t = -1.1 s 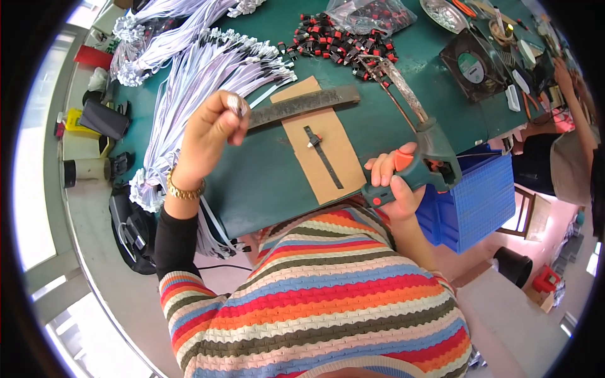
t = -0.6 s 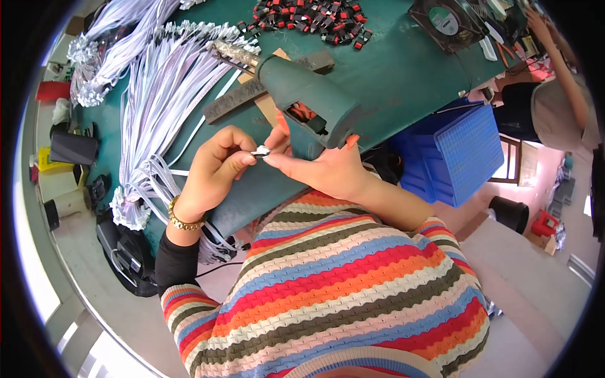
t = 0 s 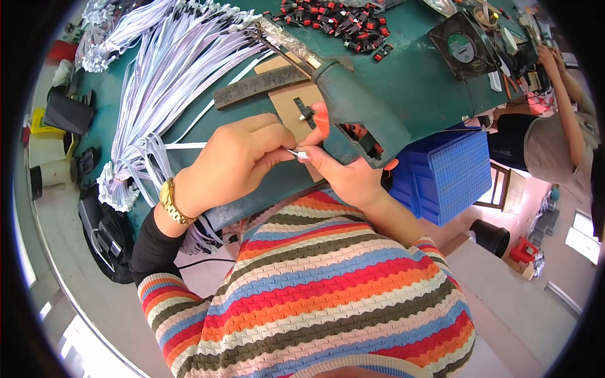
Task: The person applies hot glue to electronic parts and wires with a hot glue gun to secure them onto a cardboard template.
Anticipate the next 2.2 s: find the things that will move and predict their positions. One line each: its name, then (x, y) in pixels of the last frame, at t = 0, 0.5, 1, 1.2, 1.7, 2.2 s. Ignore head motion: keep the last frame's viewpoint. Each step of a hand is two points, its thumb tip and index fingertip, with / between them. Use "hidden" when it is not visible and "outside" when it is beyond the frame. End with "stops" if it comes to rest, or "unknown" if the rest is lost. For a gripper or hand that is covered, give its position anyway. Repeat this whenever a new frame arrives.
green soldering gun with orange trigger: (354, 109) (394, 138) (385, 196) (382, 199) stops
white ribbon cable with connector: (189, 146) (207, 142) (211, 142) (209, 135) stops
left hand: (284, 155)/(287, 146) (285, 130)/(280, 129) (290, 127)/(287, 124) stops
right hand: (304, 152)/(311, 110) (351, 172)/(361, 134) (362, 208)/(365, 206) (365, 208)/(365, 206) stops

